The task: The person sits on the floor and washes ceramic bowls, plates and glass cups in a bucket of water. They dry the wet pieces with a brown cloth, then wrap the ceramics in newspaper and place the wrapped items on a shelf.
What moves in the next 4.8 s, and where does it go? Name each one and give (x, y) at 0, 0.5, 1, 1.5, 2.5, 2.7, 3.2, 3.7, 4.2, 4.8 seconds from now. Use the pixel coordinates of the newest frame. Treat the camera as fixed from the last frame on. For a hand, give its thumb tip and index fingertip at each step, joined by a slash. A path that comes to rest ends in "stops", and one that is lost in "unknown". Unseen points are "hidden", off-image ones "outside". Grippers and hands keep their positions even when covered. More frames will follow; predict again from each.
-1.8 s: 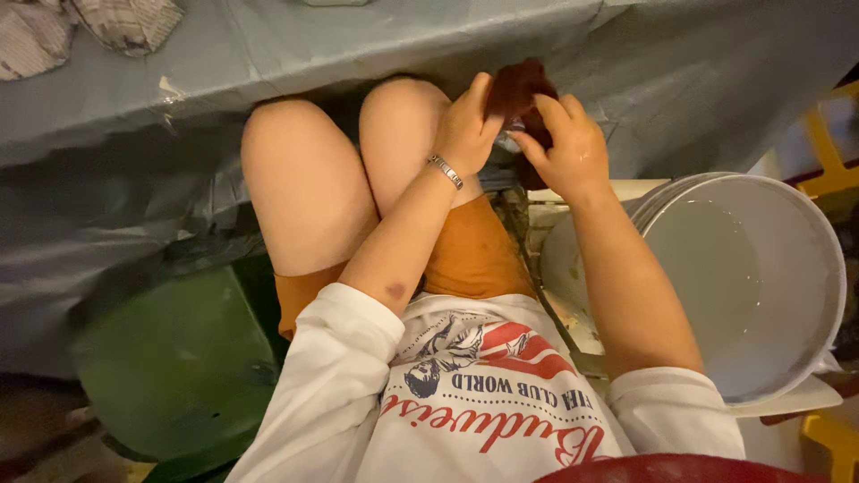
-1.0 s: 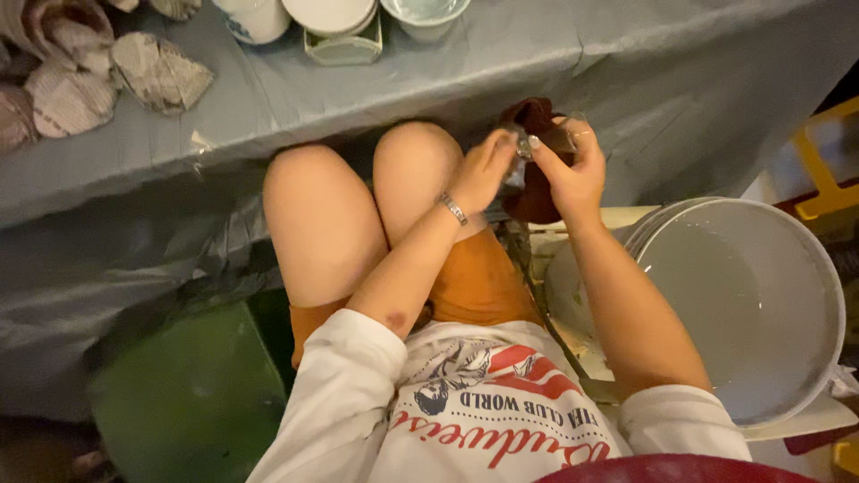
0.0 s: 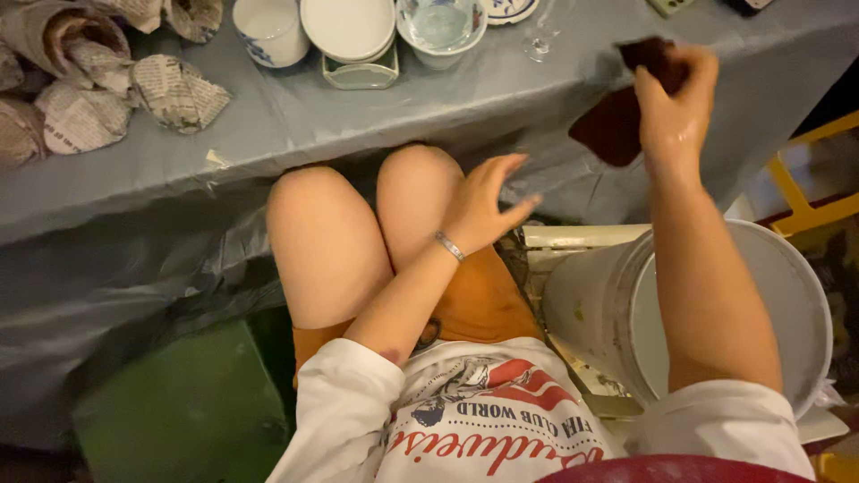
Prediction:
brown cloth: (621, 111) (681, 241) (699, 288) (818, 358) (735, 373) (711, 340) (770, 330) (841, 318) (732, 332) (745, 44)
left hand: (538, 193)/(519, 151) (621, 253)/(637, 223) (694, 291)/(708, 224) (706, 390)/(761, 280) (724, 361)/(740, 355) (708, 325)/(711, 316) (697, 277)/(697, 277) (726, 281)/(823, 296) (548, 246)/(559, 227) (593, 222)/(591, 201)
right hand: (640, 72)/(671, 51) (642, 279)/(717, 202) (656, 307)/(675, 263) (754, 351)/(787, 338) (662, 383)/(663, 360) (664, 345)/(668, 327) (679, 291)/(701, 286) (750, 316)/(800, 305) (717, 340)/(739, 327) (715, 93)/(793, 40)

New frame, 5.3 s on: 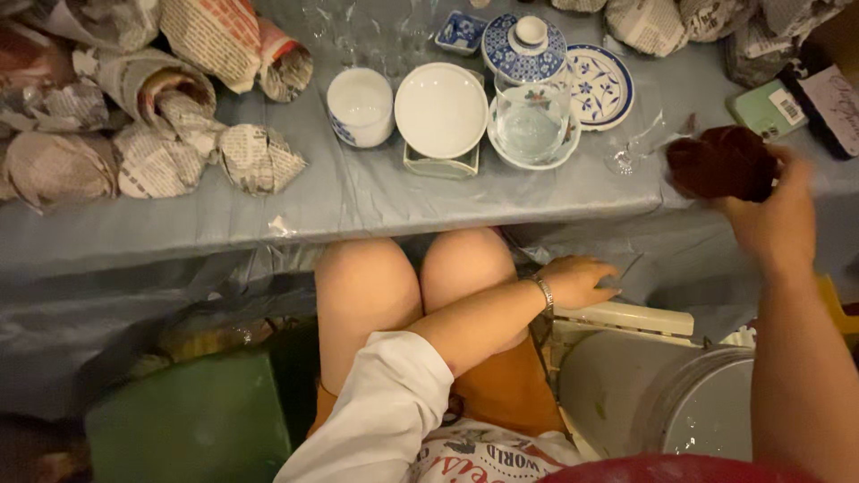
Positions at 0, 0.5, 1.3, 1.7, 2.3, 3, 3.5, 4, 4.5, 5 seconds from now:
brown cloth: (721, 164) (714, 183) stops
small clear stemmed glass: (635, 145) (635, 145) (654, 153) (640, 108) (572, 12) (570, 27) (570, 27) (570, 27) hidden hidden
newspaper wrapping sheet: (647, 23) (647, 23) (647, 23) (647, 23) (647, 23) (647, 23) (642, 18) (675, 3) (712, 106) (517, 321)
left hand: (615, 295)/(614, 276) (630, 278)/(650, 296) (568, 338)/(560, 321) (570, 351)/(563, 331) (575, 350)/(565, 330) (595, 353)/(587, 334) (581, 348)/(579, 322) (581, 346)/(575, 323) (600, 327)/(613, 306) (506, 363)/(526, 341)
right hand: (713, 201)/(771, 159) (705, 323)/(724, 262) (637, 177)/(679, 136) (641, 116)/(666, 93) (557, 42)/(577, 9) (686, 81)/(711, 47) (645, 67)/(661, 26) (712, 28)/(710, 10) (781, 118)/(765, 115) (547, 294)/(535, 288)

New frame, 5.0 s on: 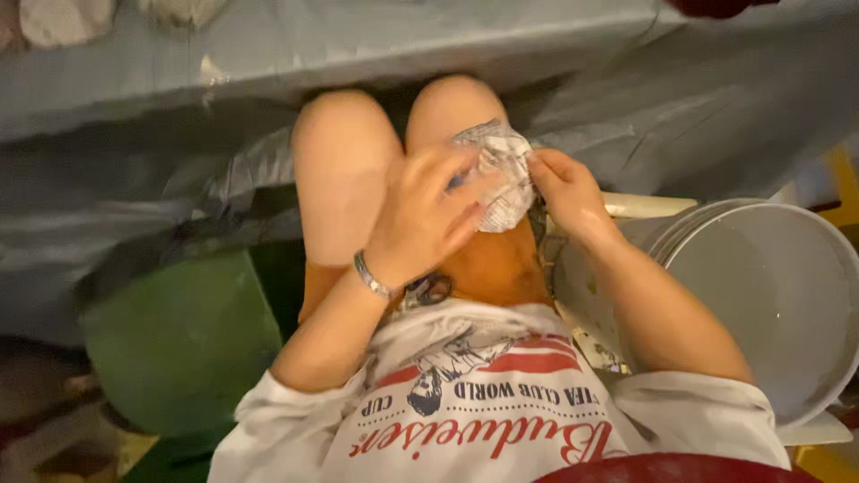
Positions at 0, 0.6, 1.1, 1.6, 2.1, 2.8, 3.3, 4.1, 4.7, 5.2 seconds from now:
newspaper wrapping sheet: (494, 174) (468, 187) (468, 201) (443, 179) (450, 171) (469, 166) (457, 172) (483, 169) (476, 204) (480, 211)
small white ceramic plate: hidden hidden hidden hidden hidden hidden hidden (464, 212) (413, 237) (372, 281)
left hand: (480, 213)/(497, 176) (445, 178)/(443, 166) (417, 193)/(414, 185) (390, 180)/(387, 177) (389, 172)/(381, 169) (433, 214)/(433, 201) (489, 225)/(485, 162) (447, 208)/(435, 192) (371, 227)/(373, 221) (372, 239)/(362, 232)
right hand: (534, 164)/(522, 161) (499, 208)/(508, 168) (511, 184)/(522, 156) (477, 209)/(489, 184) (499, 204)/(499, 194) (548, 179)/(549, 175) (544, 210)/(555, 177) (603, 125)/(605, 109) (521, 187)/(593, 95) (554, 166)/(554, 110)

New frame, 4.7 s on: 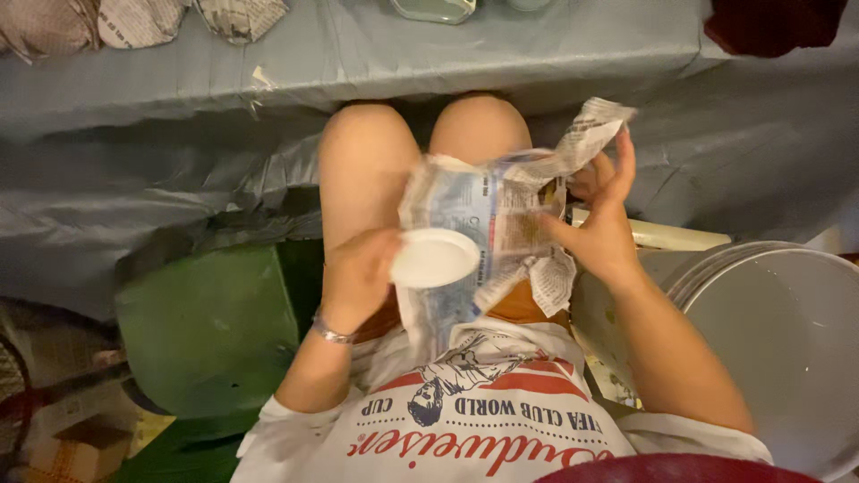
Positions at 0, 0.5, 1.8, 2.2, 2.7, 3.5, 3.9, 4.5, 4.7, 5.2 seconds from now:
newspaper wrapping sheet: (499, 231) (505, 236) (522, 183) (500, 164) (474, 177) (447, 200) (449, 196) (452, 200) (448, 199) (441, 197)
small white ceramic plate: (434, 258) (390, 297) (384, 304) stops
left hand: (394, 242)/(396, 237) (393, 253)/(385, 246) (444, 278)/(473, 238) (433, 259)/(439, 249) (385, 219)/(373, 231) (365, 223)/(329, 213) (469, 234)/(505, 205) (455, 230)/(428, 159) (418, 200)/(391, 144) (414, 199)/(370, 139)
right hand: (547, 215)/(628, 132) (582, 197)/(587, 143) (665, 232)/(663, 220) (639, 208)/(635, 203) (593, 173)/(584, 156) (555, 229)/(549, 203) (543, 234)/(541, 209) (545, 143)/(539, 151) (536, 150)/(539, 161) (487, 190)/(499, 149)

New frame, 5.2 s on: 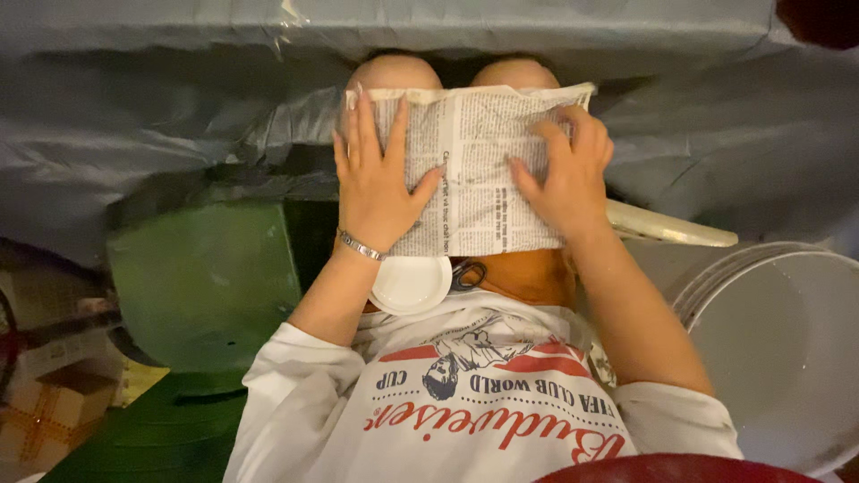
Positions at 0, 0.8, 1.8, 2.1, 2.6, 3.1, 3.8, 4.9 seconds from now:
newspaper wrapping sheet: (467, 170) (475, 169) (504, 205) (496, 212) (509, 160) (504, 141) (519, 132) (517, 150)
left hand: (439, 170)/(401, 99) (446, 148)/(429, 68) (426, 238)/(474, 238) (421, 255)/(459, 229) (440, 200)/(423, 206) (434, 147)/(417, 149) (443, 163)/(419, 144) (487, 212)/(511, 179)
right hand: (514, 168)/(534, 125) (564, 182)/(597, 145) (575, 253)/(591, 220) (547, 249)/(538, 224) (554, 206)/(557, 213) (561, 189)/(593, 163) (565, 184)/(607, 155) (504, 244)/(515, 205)

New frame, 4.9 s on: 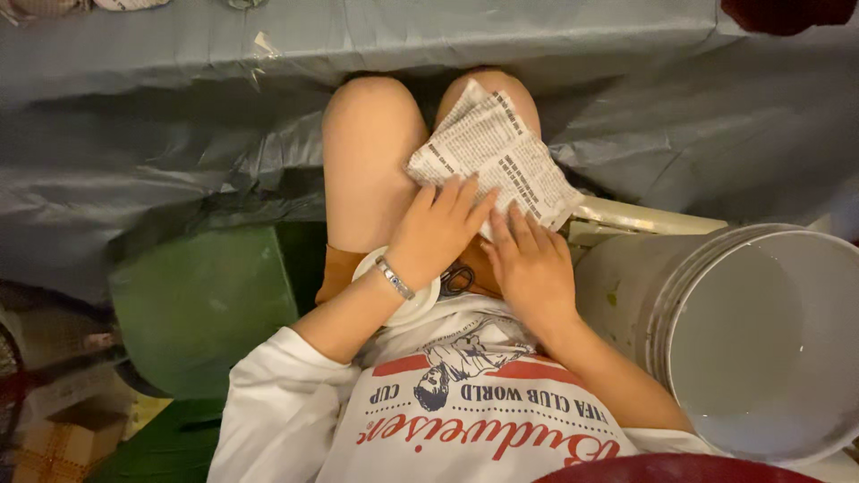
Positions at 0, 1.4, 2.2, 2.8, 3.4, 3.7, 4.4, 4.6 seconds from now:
newspaper wrapping sheet: (494, 158) (514, 180) (503, 159) (494, 160) (517, 139) (545, 93) outside outside
left hand: (470, 220)/(491, 187) (472, 241)/(493, 203) (485, 176)/(523, 152) (474, 170)/(495, 126) (474, 149)/(496, 123) (475, 72)/(475, 55) outside outside
right hand: (490, 250)/(497, 212) (554, 220)/(543, 202) (537, 154)/(555, 125) (518, 176)/(520, 126) (564, 153)/(546, 123) (615, 109)/(616, 89) outside outside

